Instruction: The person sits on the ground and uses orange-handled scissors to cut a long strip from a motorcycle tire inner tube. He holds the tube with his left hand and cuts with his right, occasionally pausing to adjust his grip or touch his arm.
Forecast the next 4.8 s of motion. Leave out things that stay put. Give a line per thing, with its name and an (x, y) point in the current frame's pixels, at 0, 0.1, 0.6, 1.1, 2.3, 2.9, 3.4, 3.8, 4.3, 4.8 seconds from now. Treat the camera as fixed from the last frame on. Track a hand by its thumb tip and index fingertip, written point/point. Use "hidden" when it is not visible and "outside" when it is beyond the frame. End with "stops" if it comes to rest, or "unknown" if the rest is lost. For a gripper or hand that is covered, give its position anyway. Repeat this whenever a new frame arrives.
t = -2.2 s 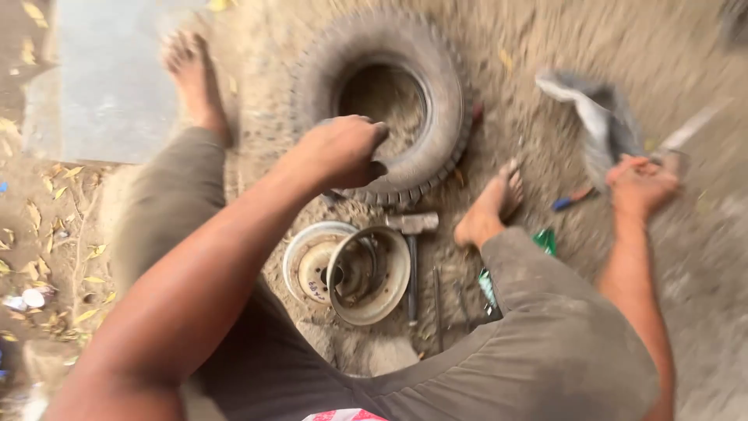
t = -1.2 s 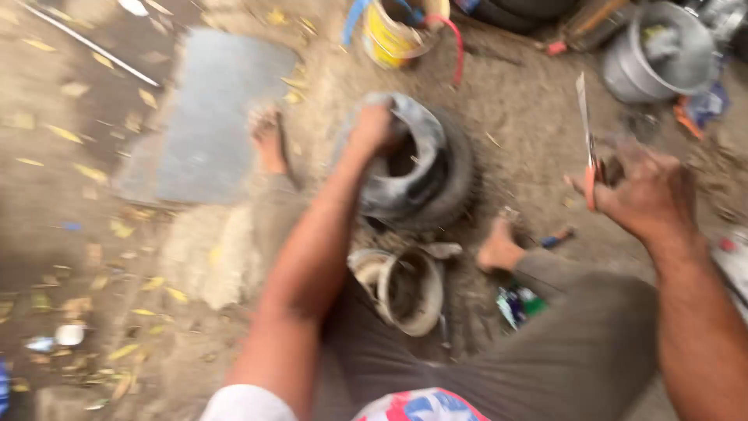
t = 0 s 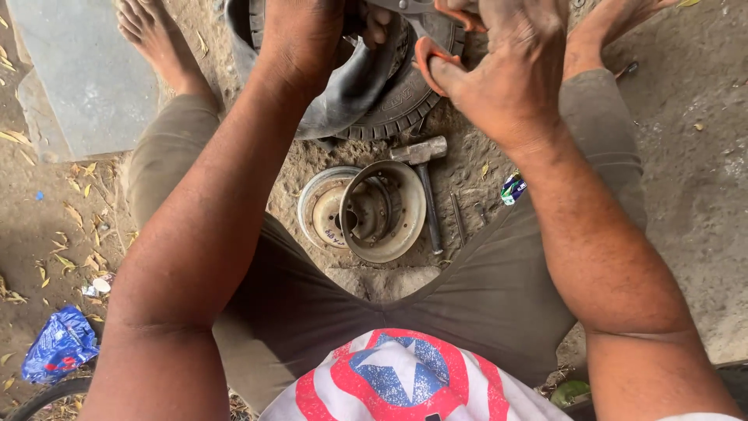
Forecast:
gray rubber inner tube: (331, 70) (338, 80) (311, 44) (329, 63) outside outside outside outside outside outside
orange-handled scissors: (423, 26) (417, 22) outside (499, 4) (377, 32) outside outside outside outside outside
right hand: (430, 39)/(460, 7) (419, 39)/(456, 12) outside outside (369, 57)/(358, 80) outside/(381, 37) (387, 8)/(388, 22) outside/(399, 21) (397, 4)/(402, 24) (400, 2)/(405, 40)

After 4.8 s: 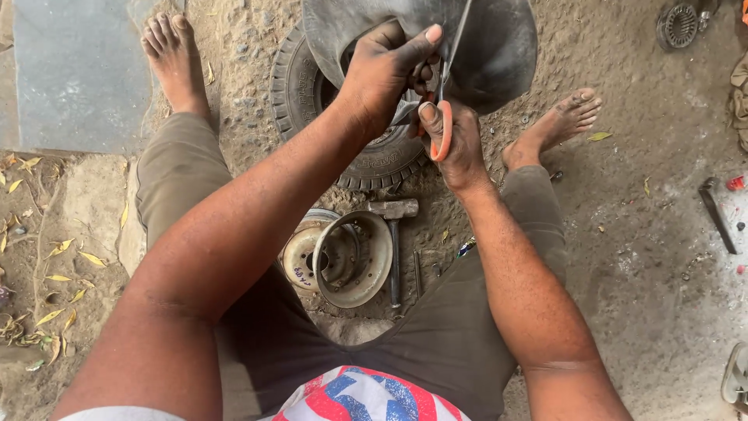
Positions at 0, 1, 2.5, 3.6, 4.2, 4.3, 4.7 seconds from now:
gray rubber inner tube: (438, 47) (402, 43) (467, 54) (427, 50) (462, 56) (465, 56) (456, 60)
orange-handled scissors: (441, 94) (438, 97) (447, 101) (436, 104) stops
left hand: (435, 32)/(430, 45) (431, 40)/(418, 54) (455, 42)/(447, 53) (442, 51)/(422, 72) (443, 45)/(426, 44) (438, 46)/(424, 54) (438, 59)/(419, 70)
right hand: (428, 109)/(419, 132) (422, 120)/(420, 128) (433, 113)/(421, 135) (437, 115)/(424, 139) (425, 110)/(399, 131) (427, 109)/(400, 130) (430, 116)/(417, 144)

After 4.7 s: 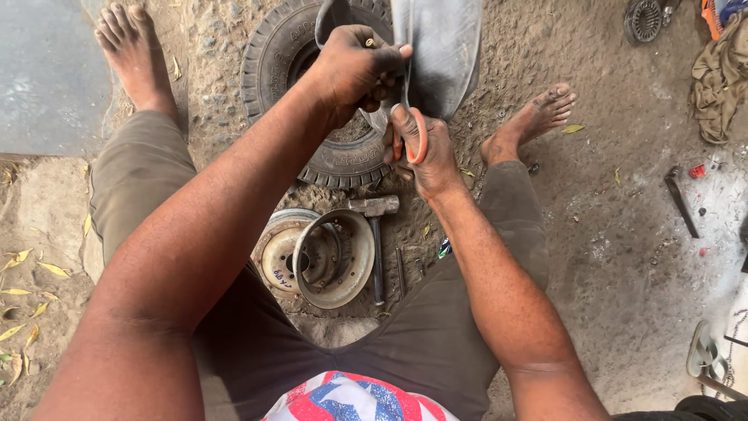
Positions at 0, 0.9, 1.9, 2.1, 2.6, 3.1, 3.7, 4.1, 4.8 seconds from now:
gray rubber inner tube: (430, 53) (417, 70) (415, 63) (432, 58) (406, 72) (404, 72) (381, 99) stops
orange-handled scissors: (407, 99) (391, 109) (400, 102) (388, 106) (377, 108) (380, 111) (373, 117) (379, 122) (381, 138)
rubber patch with brass valve stem: hidden hidden hidden hidden hidden hidden (348, 74) (357, 82) (359, 95)
left hand: (412, 51)/(392, 63) (415, 67)/(393, 57) (395, 44)/(386, 48) (414, 59)/(404, 44) (380, 64)/(368, 74) (378, 67)/(367, 79) (370, 74)/(355, 87) (377, 88)/(364, 94) (376, 106)/(366, 108)
right hand: (405, 111)/(394, 139) (378, 115)/(366, 139) (386, 114)/(387, 140) (367, 107)/(351, 128) (370, 107)/(356, 142) (374, 119)/(371, 149) (363, 128)/(370, 157) (376, 131)/(373, 160) (375, 152)/(379, 177)

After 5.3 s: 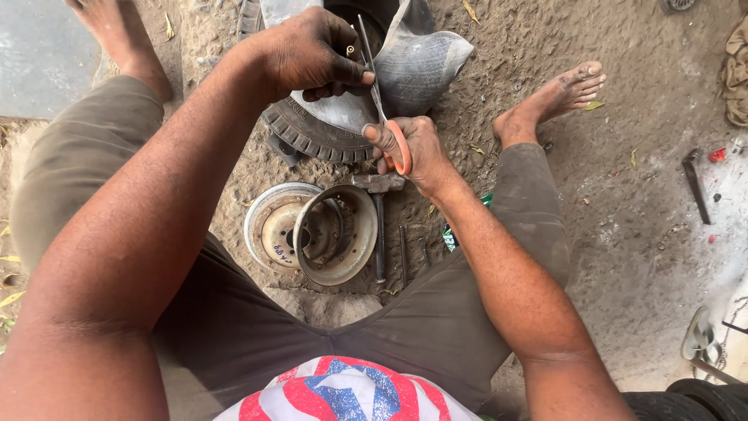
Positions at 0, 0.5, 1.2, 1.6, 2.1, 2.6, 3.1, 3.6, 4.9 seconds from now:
orange-handled scissors: (380, 111) (377, 105) (379, 99) (385, 98) (397, 105) (397, 95) (406, 95) (427, 83) outside
rubber patch with brass valve stem: (356, 68) (355, 65) (363, 56) (369, 59) (391, 77) (391, 70) (399, 68) (387, 47) hidden
left hand: (372, 80)/(360, 79) (371, 82)/(354, 70) (371, 32)/(367, 57) (377, 38)/(375, 62) (396, 80)/(387, 75) (396, 54)/(391, 73) (397, 59)/(390, 79) (384, 46)/(389, 51) (462, 17)/(441, 25)
right hand: (370, 131)/(377, 151) (364, 125)/(373, 151) (376, 117)/(369, 140) (379, 120)/(379, 141) (384, 124)/(387, 141) (396, 108)/(392, 134) (391, 107)/(392, 129) (404, 88)/(404, 105) (201, 262)/(179, 198)

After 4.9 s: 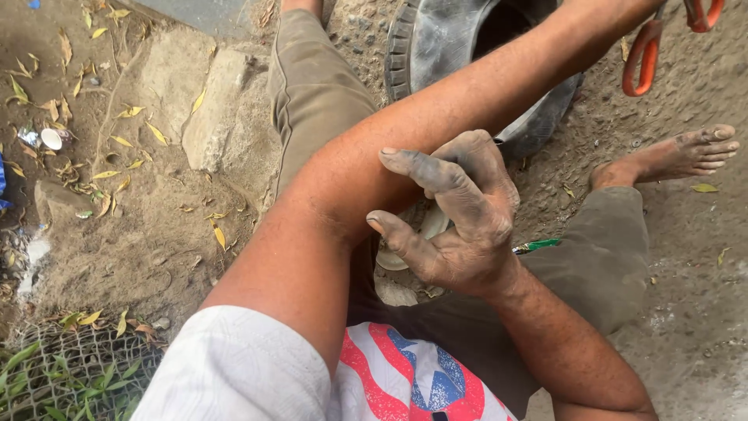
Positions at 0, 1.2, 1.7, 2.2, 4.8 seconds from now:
orange-handled scissors: (660, 29) (641, 28) (637, 35) (637, 37) hidden
left hand: (649, 62)/(615, 62) (670, 50)/(630, 55) (671, 52)/(629, 59) (672, 54)/(630, 62) unknown
right hand: (370, 215)/(392, 156) (383, 179)/(392, 175) (383, 175)/(394, 180) (387, 189)/(405, 169) (505, 142)/(539, 128)

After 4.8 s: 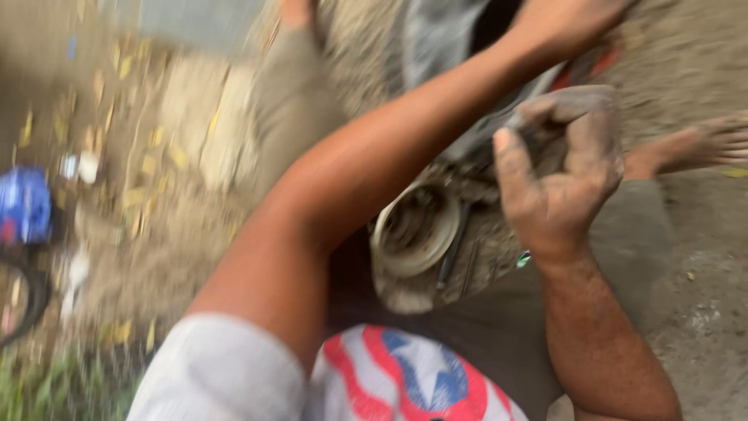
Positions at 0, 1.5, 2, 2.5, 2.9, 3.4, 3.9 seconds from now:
gray rubber inner tube: (467, 58) (487, 69) (446, 74) (523, 98) (611, 72) stops
orange-handled scissors: hidden hidden hidden (702, 167) (525, 76) (547, 65) (738, 87)

